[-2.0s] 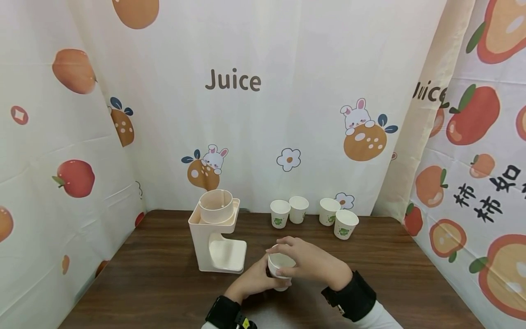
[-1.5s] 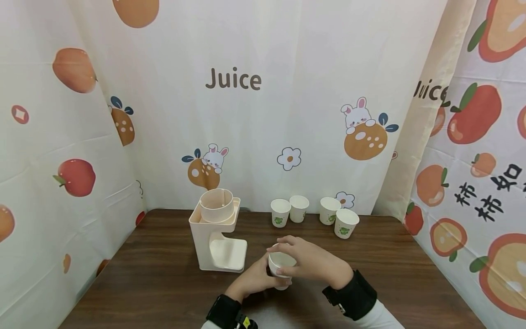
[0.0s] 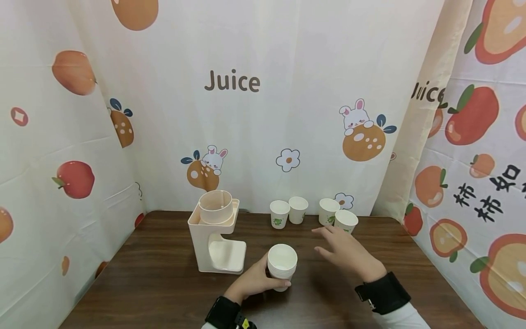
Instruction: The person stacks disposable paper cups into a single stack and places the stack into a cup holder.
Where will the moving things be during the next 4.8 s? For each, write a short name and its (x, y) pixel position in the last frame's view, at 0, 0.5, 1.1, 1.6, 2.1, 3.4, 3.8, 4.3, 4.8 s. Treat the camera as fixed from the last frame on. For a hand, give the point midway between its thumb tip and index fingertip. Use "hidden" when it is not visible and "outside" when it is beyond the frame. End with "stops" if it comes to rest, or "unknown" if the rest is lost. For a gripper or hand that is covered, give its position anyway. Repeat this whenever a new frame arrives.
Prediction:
white paper cup with green logo: (346, 221) (346, 221) (341, 224) (341, 225) (340, 225) (342, 233) (341, 236) (339, 238) (332, 241)
right hand: (315, 242) (329, 233) (341, 218) (343, 217) (342, 216) (337, 224) (336, 228) (334, 228) (325, 232)

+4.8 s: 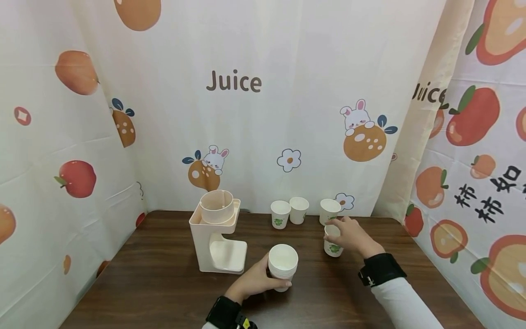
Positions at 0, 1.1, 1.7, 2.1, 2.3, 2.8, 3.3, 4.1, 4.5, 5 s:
white paper cup with green logo: (333, 241) (315, 237) (302, 238) (292, 243) (288, 247) (284, 252) (282, 258) stops
right hand: (326, 232) (308, 229) (295, 231) (284, 237) (279, 240) (275, 249) (272, 255) (272, 263) (275, 258) (280, 248)

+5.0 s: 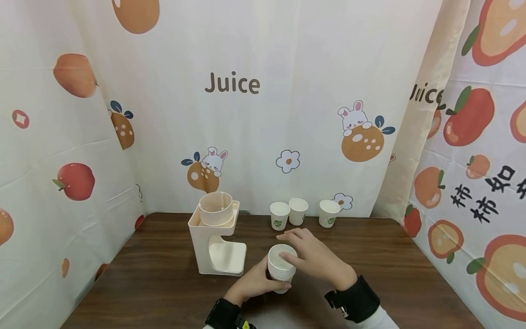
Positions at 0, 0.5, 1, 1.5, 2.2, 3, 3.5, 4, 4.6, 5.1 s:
white paper cup with green logo: (279, 217) (279, 217) (279, 217) (279, 217) (277, 217) (277, 219) (277, 224) (281, 230) (288, 235) (292, 238)
right hand: (279, 249) (283, 233) (280, 221) (278, 211) (272, 206) (270, 213) (269, 218) (272, 224) (282, 229) (287, 232)

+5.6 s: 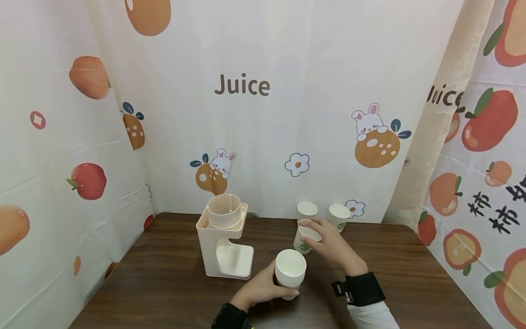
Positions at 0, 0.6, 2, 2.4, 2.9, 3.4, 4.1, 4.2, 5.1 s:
white paper cup with green logo: (306, 239) (309, 239) (299, 251) (294, 256) (291, 263) stops
right hand: (301, 234) (306, 234) (292, 252) (287, 257) (283, 264) (282, 265) (283, 265) (284, 264) (305, 247)

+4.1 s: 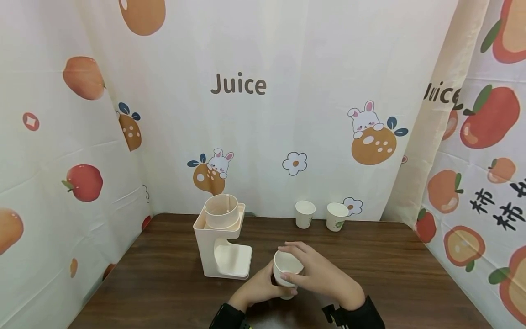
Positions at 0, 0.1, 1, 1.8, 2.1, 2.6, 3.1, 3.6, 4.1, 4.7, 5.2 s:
white paper cup with green logo: (304, 215) (304, 215) (304, 215) (304, 215) (304, 215) (304, 215) (301, 215) (300, 215) (300, 216) (302, 224) (302, 228)
right hand: (280, 265) (282, 264) (303, 246) (304, 237) (305, 230) (305, 219) (298, 213) (296, 210) (296, 210) (295, 216) (295, 220)

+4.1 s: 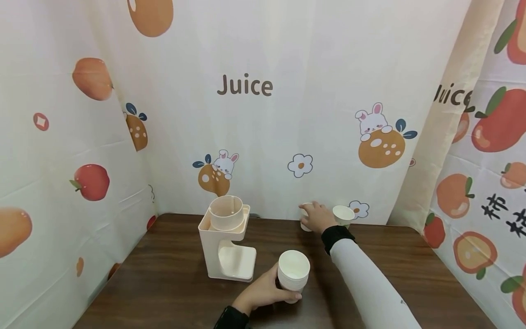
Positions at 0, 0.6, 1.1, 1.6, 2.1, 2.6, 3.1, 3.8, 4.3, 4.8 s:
white paper cup with green logo: (306, 218) (307, 227) (308, 230) (309, 237) (311, 245) (315, 247) (316, 254) (314, 249) (320, 245) (312, 249)
right hand: (301, 213) (300, 219) (300, 223) (301, 230) (303, 238) (307, 239) (308, 246) (306, 238) (311, 237) (302, 244)

